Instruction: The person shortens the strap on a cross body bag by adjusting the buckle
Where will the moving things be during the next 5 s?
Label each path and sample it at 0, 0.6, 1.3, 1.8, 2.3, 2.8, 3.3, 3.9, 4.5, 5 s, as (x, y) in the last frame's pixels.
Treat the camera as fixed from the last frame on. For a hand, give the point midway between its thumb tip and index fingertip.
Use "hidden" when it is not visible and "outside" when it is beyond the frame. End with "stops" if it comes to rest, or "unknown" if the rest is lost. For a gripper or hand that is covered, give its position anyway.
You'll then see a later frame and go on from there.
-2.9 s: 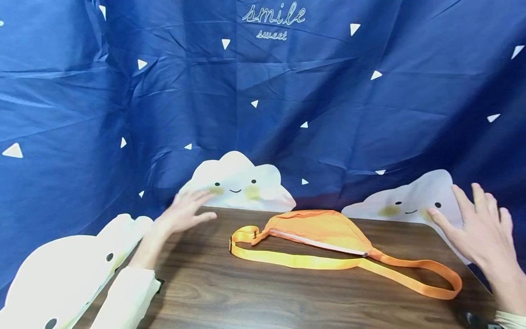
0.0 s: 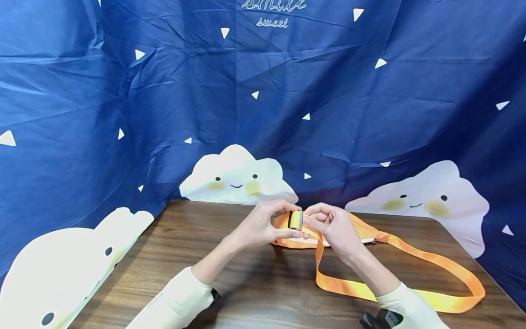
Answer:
left hand: (306, 224) (306, 225) (308, 220) (308, 220) (308, 221) (305, 215) (304, 213) (309, 221) (308, 225) (306, 228)
right hand: (308, 218) (313, 217) (313, 218) (312, 218) (312, 219) (315, 219) (319, 218) (314, 219) stops

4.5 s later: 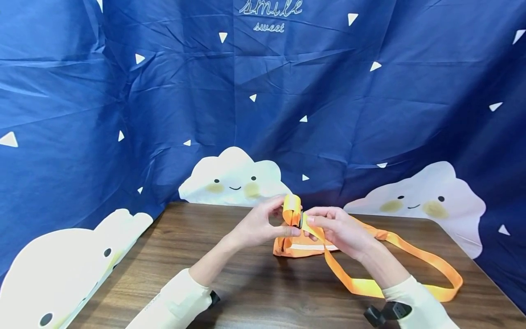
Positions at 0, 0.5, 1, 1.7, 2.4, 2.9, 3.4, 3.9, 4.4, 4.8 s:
right hand: (310, 222) (311, 223) (330, 207) (312, 225) stops

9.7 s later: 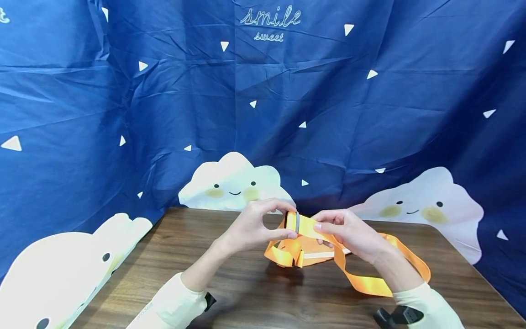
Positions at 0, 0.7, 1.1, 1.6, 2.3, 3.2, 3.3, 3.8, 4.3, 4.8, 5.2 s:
left hand: (301, 226) (304, 227) (304, 225) (307, 228) (309, 234) (306, 240) (307, 238) (311, 233) (308, 233) (304, 227) (304, 229)
right hand: (318, 227) (315, 227) (316, 228) (315, 227) (312, 233) (329, 220) (325, 222) (316, 233) stops

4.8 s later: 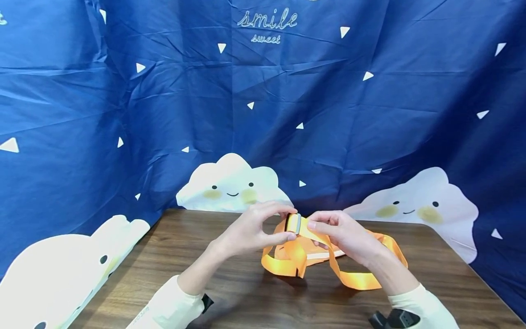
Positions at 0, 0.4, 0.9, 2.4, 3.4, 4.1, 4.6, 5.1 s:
orange cross body bag: (311, 249) (311, 250) (311, 250) (316, 251) (316, 251) (317, 241) (325, 238) (318, 238)
left hand: (301, 228) (302, 230) (302, 230) (307, 233) (307, 235) (304, 239) (300, 256) (276, 247)
right hand: (312, 228) (312, 230) (312, 230) (313, 229) (308, 234) (335, 211) (367, 197) (364, 192)

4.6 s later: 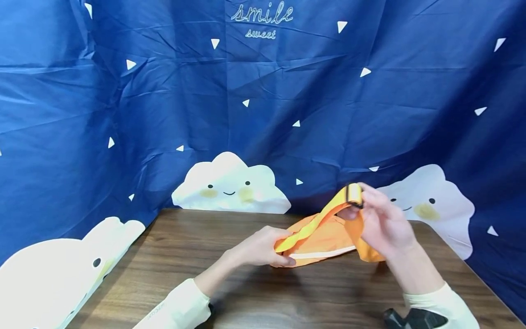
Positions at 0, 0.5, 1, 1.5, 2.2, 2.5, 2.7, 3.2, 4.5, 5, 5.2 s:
orange cross body bag: (322, 239) (315, 239) (307, 252) stops
left hand: (297, 256) (274, 247) (306, 230) (305, 231) (302, 231) (303, 236) stops
right hand: (365, 197) (362, 192) (307, 228) (311, 231) (305, 229) (305, 234) (306, 230) (308, 228) stops

